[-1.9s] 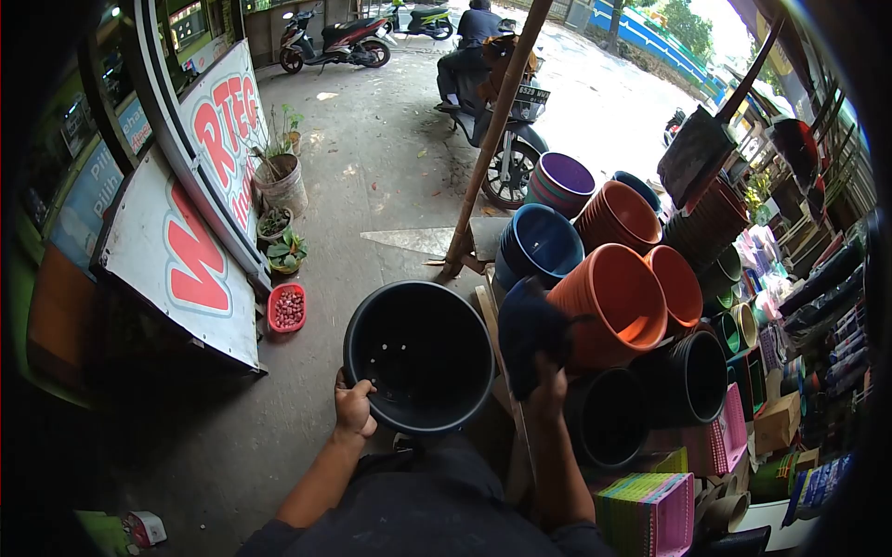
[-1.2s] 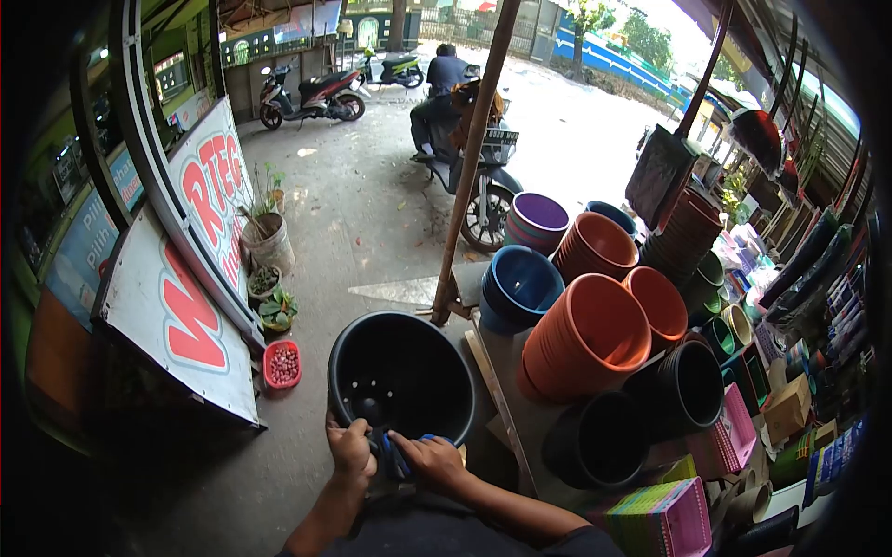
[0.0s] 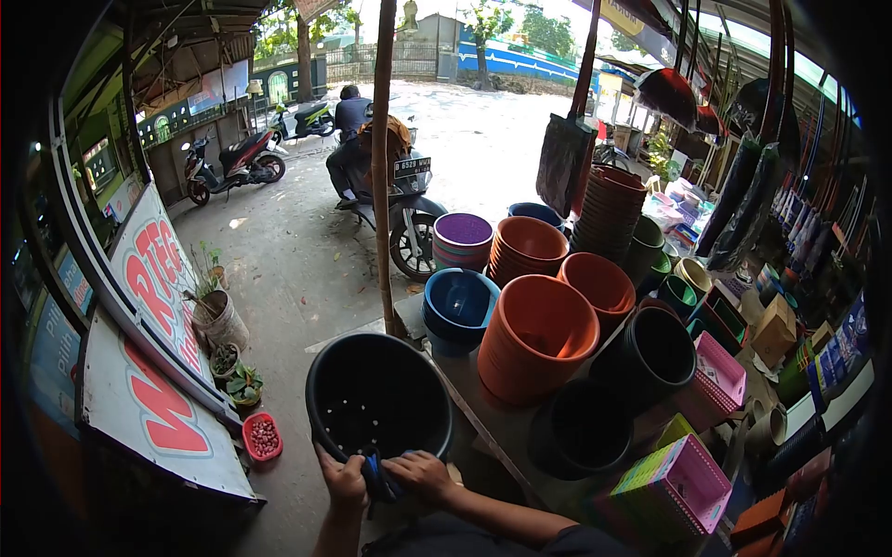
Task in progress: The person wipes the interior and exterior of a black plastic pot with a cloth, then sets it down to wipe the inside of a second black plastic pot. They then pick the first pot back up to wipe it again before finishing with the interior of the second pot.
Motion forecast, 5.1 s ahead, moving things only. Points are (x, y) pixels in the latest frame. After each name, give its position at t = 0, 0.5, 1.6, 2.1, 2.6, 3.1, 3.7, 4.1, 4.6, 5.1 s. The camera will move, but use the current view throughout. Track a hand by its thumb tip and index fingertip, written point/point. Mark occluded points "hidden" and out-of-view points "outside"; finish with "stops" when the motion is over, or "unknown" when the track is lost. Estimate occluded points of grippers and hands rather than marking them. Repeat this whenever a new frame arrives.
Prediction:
black plastic pot: (379, 404) (384, 416) (394, 465) (388, 468) (364, 438) (335, 415) (405, 481) (402, 480) (366, 434) (397, 463)
blue cloth: (382, 475) (408, 475) (472, 418) (381, 462) (367, 469) (351, 477) (403, 415) (406, 423) (420, 470) (439, 407)
left hand: (355, 460)/(320, 425) (362, 466)/(325, 439) (362, 459)/(360, 454) (348, 465)/(367, 475) (264, 470)/(300, 458) (272, 451)/(298, 429) (340, 495)/(357, 499) (330, 492)/(354, 496) (303, 459)/(334, 450) (333, 465)/(352, 466)
right hand: (397, 480)/(384, 466) (415, 485)/(401, 472) (460, 439)/(463, 423) (386, 502)/(355, 480) (426, 419)/(405, 419) (357, 515)/(344, 474) (410, 412)/(400, 418) (413, 435)/(388, 403) (395, 509)/(386, 486) (442, 402)/(432, 415)

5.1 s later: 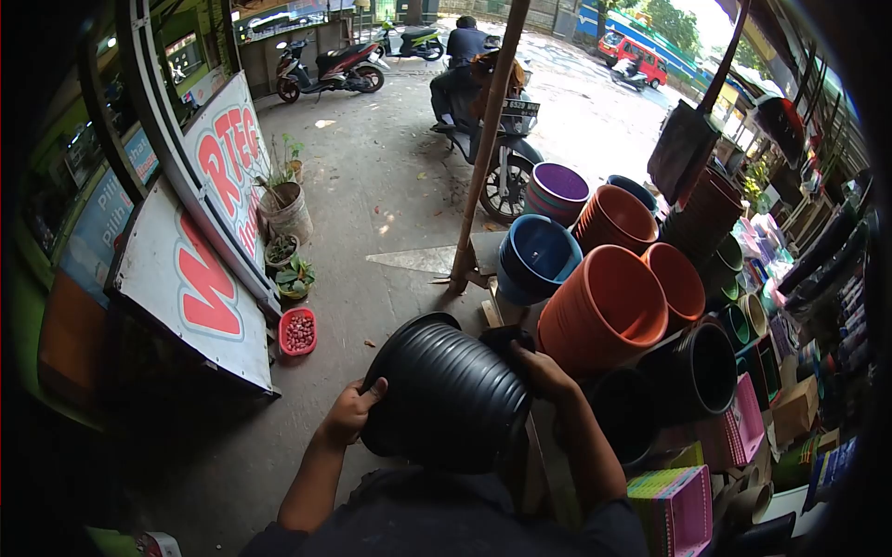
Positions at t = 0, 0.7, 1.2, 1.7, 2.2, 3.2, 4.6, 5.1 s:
black plastic pot: (446, 394) (443, 384) (475, 374) (543, 395) (643, 415) (613, 417) stops
blue cloth: (506, 348) (519, 370) (575, 406) (633, 424) (702, 474) (643, 455) (503, 398) (476, 415)
left hand: (380, 378)/(397, 385) (384, 369)/(404, 370) (464, 417)/(463, 399) (511, 457)/(541, 451) (595, 450)/(628, 460) (581, 437)/(591, 438) (382, 437)/(376, 433) (401, 431)/(395, 430)
right hand: (512, 343)/(495, 354) (520, 370)/(505, 369) (594, 408)/(582, 394) (631, 437)/(632, 424) (687, 475)/(693, 469) (629, 460)/(655, 458) (511, 410)/(515, 392) (480, 408)/(483, 408)

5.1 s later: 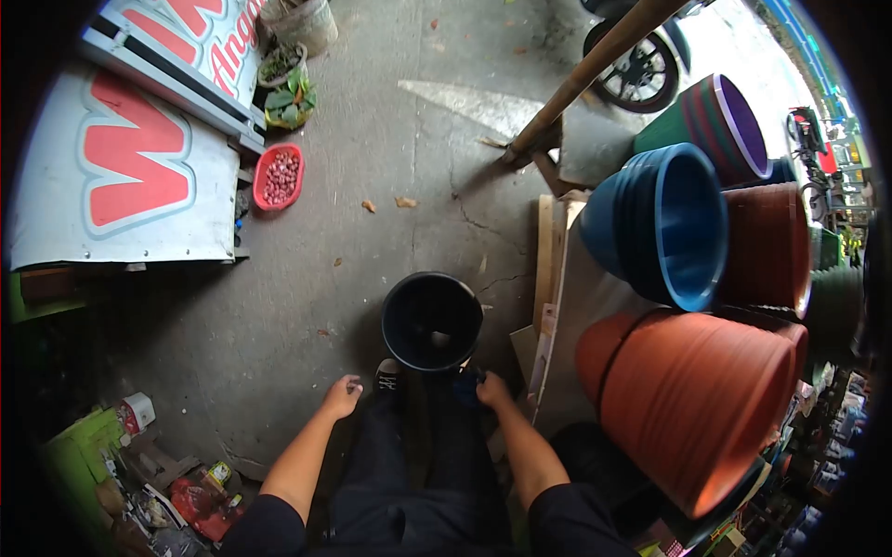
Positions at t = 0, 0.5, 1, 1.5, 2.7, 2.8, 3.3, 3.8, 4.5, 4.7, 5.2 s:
black plastic pot: (432, 322) (430, 316) (431, 315) (431, 314) (418, 429) (430, 471) outside outside outside outside outside
blue cloth: (468, 386) (468, 324) (469, 325) (469, 326) (500, 409) (468, 412) hidden hidden (402, 517) (383, 516) (318, 508)
left hand: (360, 387)/(355, 378) (382, 328)/(371, 319) (382, 324)/(372, 320) (382, 328)/(373, 320) (354, 440)/(350, 383) (352, 476)/(346, 420) outside/(270, 546) outside outside outside/(298, 551) (298, 555)/(279, 544)
right hand: (478, 380)/(482, 376) (474, 317)/(485, 308) (473, 316)/(484, 312) (473, 316)/(483, 311) (486, 430)/(510, 397) (450, 437)/(481, 400) (417, 433)/(409, 405) (354, 511)/(350, 486) (370, 518)/(392, 483) (298, 491)/(306, 450) (313, 531)/(312, 495)

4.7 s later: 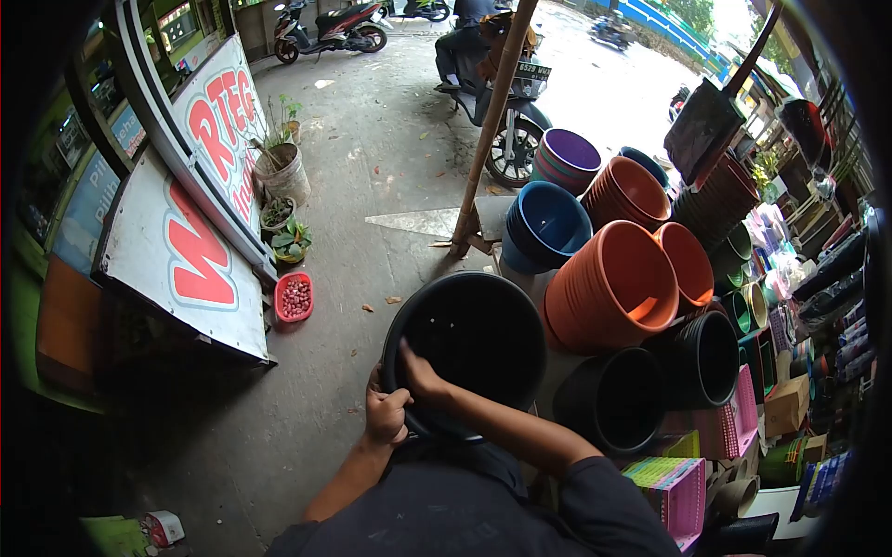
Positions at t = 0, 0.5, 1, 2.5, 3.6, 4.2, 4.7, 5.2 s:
black plastic pot: (464, 355) (457, 338) (464, 361) (428, 348) (394, 327) (400, 318) (386, 324) (398, 345)
blue cloth: (441, 388) (405, 352) (490, 316) (533, 303) (437, 379) (445, 373) (451, 364) (462, 371)
left hand: (405, 395)/(399, 365) (397, 382)/(389, 355) (403, 380)/(406, 347) (363, 358)/(363, 331) (346, 352)/(320, 326) (362, 369)/(324, 334) (339, 365)/(315, 327) (388, 414)/(375, 368)
right hand: (393, 345)/(387, 361) (405, 358)/(398, 362) (492, 334)/(475, 312) (534, 332)/(526, 307) (426, 402)/(417, 386) (440, 394)/(426, 381) (445, 390)/(430, 377) (465, 393)/(447, 384)

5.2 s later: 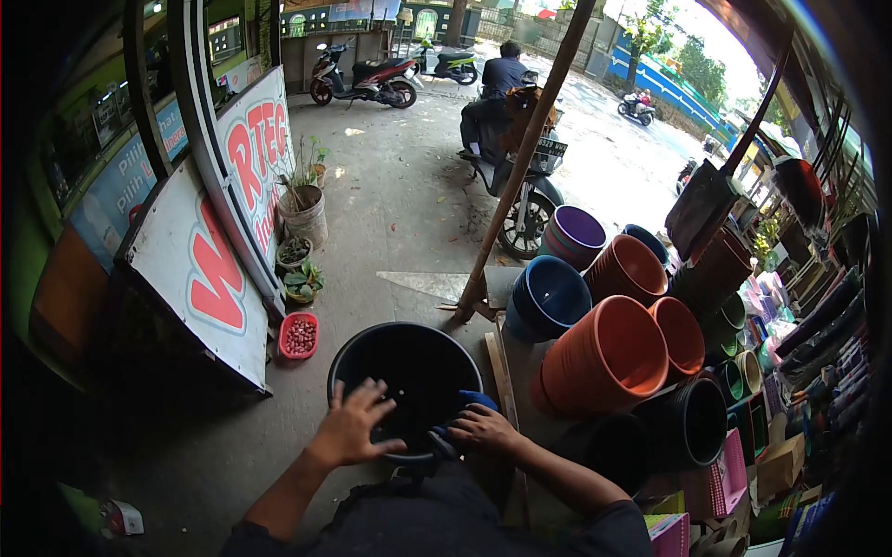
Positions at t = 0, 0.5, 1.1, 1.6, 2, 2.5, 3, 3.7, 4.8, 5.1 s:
black plastic pot: (406, 391) (416, 420) (402, 400) (428, 398) (435, 412) (451, 371) (457, 366) (466, 401) (451, 397) (445, 405)
blue cloth: (461, 421) (500, 393) (521, 397) (393, 415) (476, 340) (458, 362) (434, 389) (465, 375) (491, 400) (548, 397)
left hand: (392, 448)/(385, 407) (375, 444)/(381, 434) (377, 413)/(374, 405) (353, 381)/(385, 409) (361, 408)/(379, 421) (341, 358)/(384, 353) (381, 359)/(411, 362) (419, 395)/(432, 397) (403, 377)/(430, 380) (389, 382)/(420, 387)
right hand: (462, 441)/(446, 431) (500, 405)/(497, 386) (541, 409)/(522, 382) (397, 462)/(379, 422) (481, 355)/(470, 352) (517, 374)/(497, 368) (418, 436)/(422, 387) (452, 412)/(447, 355) (462, 447)/(470, 400) (540, 406)/(532, 391)

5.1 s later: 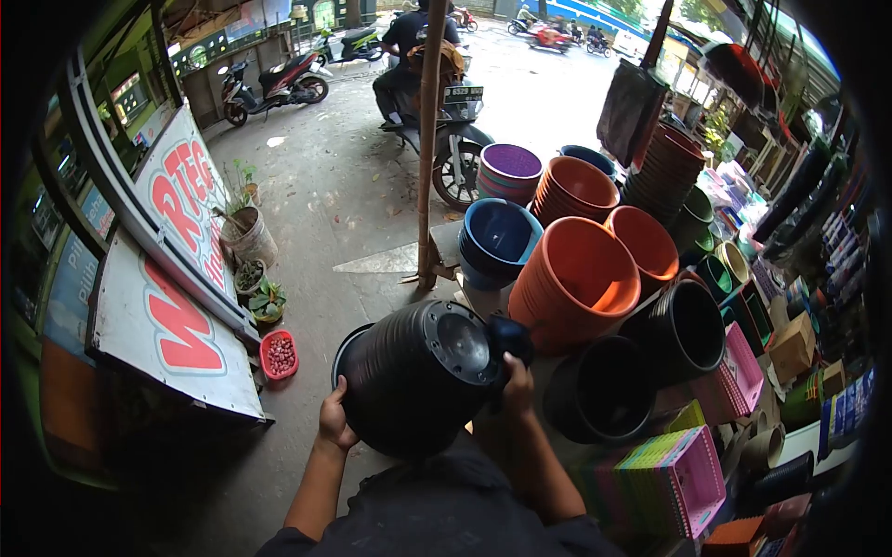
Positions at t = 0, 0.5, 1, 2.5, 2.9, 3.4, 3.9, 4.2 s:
black plastic pot: (418, 379) (400, 381) (514, 372) (584, 390) (595, 393) (606, 404) stops
blue cloth: (507, 344) (482, 392) (633, 418) (634, 419) (636, 409) (497, 404) (461, 408) (447, 378)
left hand: (342, 374)/(375, 371) (341, 386)/(361, 378) (497, 414)/(494, 399) (575, 423)/(584, 416) (567, 418)/(580, 409) (401, 453)/(399, 446) (374, 441)/(373, 436) (391, 416)/(387, 409)
right hand: (501, 356)/(490, 342) (500, 402)/(482, 389) (658, 432)/(648, 408) (610, 426)/(632, 408) (614, 423)/(637, 404) (503, 411)/(507, 397) (465, 401)/(469, 395) (449, 379)/(455, 376)

